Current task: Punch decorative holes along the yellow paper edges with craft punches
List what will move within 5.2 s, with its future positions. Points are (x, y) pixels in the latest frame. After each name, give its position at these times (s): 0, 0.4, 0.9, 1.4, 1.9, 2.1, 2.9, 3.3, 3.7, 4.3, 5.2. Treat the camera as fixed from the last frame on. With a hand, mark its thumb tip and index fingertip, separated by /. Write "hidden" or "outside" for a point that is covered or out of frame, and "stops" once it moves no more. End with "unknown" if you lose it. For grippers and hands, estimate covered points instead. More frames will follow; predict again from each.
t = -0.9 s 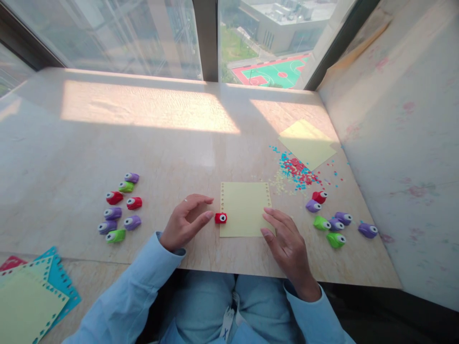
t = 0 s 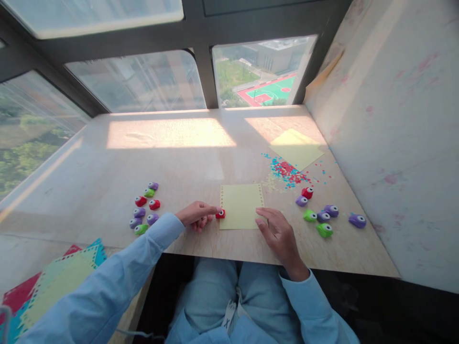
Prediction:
red craft punch: (220, 214) (220, 213) (221, 214) (220, 215) (220, 215) (219, 215) (219, 211) (213, 210) (221, 211) (219, 211) (179, 212)
left hand: (224, 209)/(210, 220) (225, 205)/(211, 220) (229, 207)/(212, 222) (230, 208)/(212, 220) (227, 210)/(214, 218) (229, 211)/(213, 216) (224, 216)/(221, 203) (216, 215)/(218, 206) (224, 215)/(226, 207) (220, 214)/(224, 205) (182, 213)/(183, 206)
right hand: (259, 220)/(255, 212) (259, 220)/(254, 214) (259, 221)/(254, 215) (258, 220)/(253, 216) (258, 220)/(253, 216) (258, 220)/(253, 217) (257, 221)/(251, 219) stops

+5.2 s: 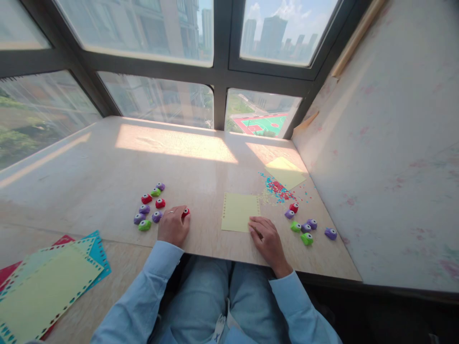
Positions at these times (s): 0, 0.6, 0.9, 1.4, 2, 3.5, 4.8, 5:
red craft punch: (185, 213) (172, 213) stops
yellow paper with punched edges: (241, 212) (241, 212) (241, 212) (242, 213) (243, 211) (255, 212) (244, 213) (243, 211)
left hand: (188, 214)/(189, 208) (198, 222)/(201, 216) (219, 221)/(222, 219) (228, 226)/(223, 215) (229, 214)/(225, 211) (247, 220)/(243, 217) (244, 198)/(241, 194) (256, 198)/(255, 194)

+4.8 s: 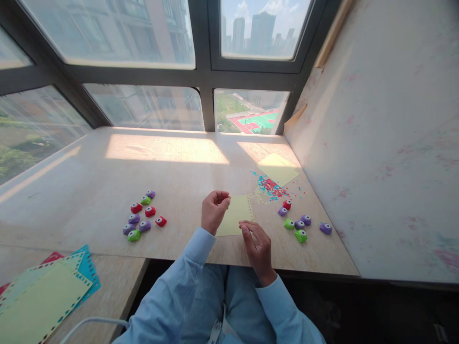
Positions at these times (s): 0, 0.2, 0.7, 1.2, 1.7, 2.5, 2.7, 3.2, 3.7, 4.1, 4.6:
green craft punch: (289, 225) (289, 225) (289, 225) (289, 225) (289, 225) (290, 223) (290, 223) (270, 229) (263, 227) (262, 225) (260, 223)
left hand: (232, 199)/(229, 196) (244, 199)/(243, 195) (266, 193)/(263, 193) (272, 192)/(263, 191) (255, 195)/(253, 195) (244, 234)/(243, 223) (244, 233)/(243, 224) stops
right hand: (246, 229)/(239, 228) (250, 231)/(244, 231) (252, 231)/(245, 233) (252, 231)/(245, 234) (254, 232)/(246, 233) (290, 226)/(290, 220) (289, 226)/(289, 221) (271, 233)/(267, 225) (260, 230)/(264, 221) (264, 229)/(257, 220) (264, 226)/(256, 217)

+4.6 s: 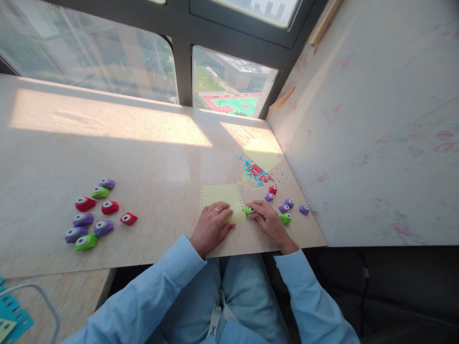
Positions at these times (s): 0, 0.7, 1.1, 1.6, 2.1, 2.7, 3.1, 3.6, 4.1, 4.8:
right hand: (253, 213)/(245, 205) (246, 218)/(244, 209) (248, 219)/(246, 211) (248, 218)/(246, 210) (248, 217)/(246, 210) (253, 209)/(253, 208) (242, 207)/(250, 213) (241, 209)/(250, 211) (247, 204)/(251, 207) (253, 210)/(255, 204)

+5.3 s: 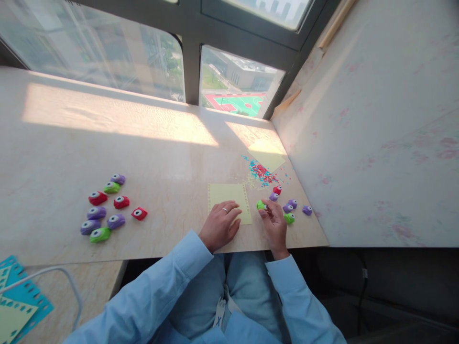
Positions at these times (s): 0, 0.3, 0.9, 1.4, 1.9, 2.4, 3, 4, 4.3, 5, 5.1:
green craft punch: (262, 205) (255, 208) (213, 210) (205, 213) (206, 212) (207, 210) (207, 210) (208, 210) stops
left hand: (238, 220)/(243, 215) (238, 209)/(239, 202) (215, 216)/(218, 209) (200, 216)/(206, 212) (203, 217)/(208, 210) (201, 214)/(209, 208) (198, 208)/(211, 207) (201, 209)/(212, 207) (207, 211)/(212, 206) (209, 203)/(208, 207) (210, 204)/(209, 207)
right hand: (262, 209)/(261, 202) (256, 211)/(253, 203) (241, 214)/(235, 204) (255, 219)/(254, 209) (249, 217)/(251, 208) (251, 205)/(250, 200) (252, 209)/(251, 206) (250, 208)/(249, 207) (250, 209)/(249, 207) (234, 218)/(229, 210) (233, 218)/(229, 210)

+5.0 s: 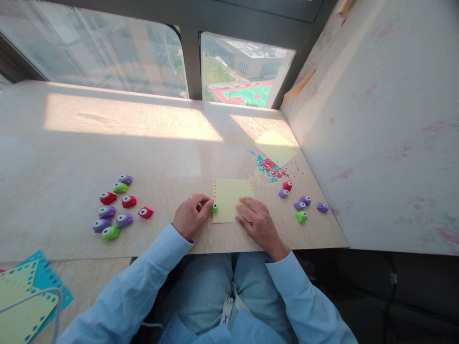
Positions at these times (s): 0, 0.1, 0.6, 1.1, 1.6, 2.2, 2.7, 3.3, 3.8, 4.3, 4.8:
left hand: (212, 201)/(211, 205) (213, 202)/(212, 205) (211, 213)/(214, 210) (210, 204)/(209, 201) (212, 198)/(199, 214) (219, 204)/(198, 213) (221, 204)/(199, 213) (222, 203)/(199, 211) (222, 206)/(203, 210) (222, 207)/(205, 211) (218, 197)/(205, 208)
right hand: (238, 216)/(233, 208) (238, 216)/(233, 207) (239, 216)/(234, 207) (246, 212)/(242, 202) (253, 209)/(248, 202) (255, 208)/(250, 204) (256, 207)/(250, 205) (254, 208)/(247, 207) (254, 208)/(248, 206) (254, 210)/(248, 208) (251, 211)/(245, 210)

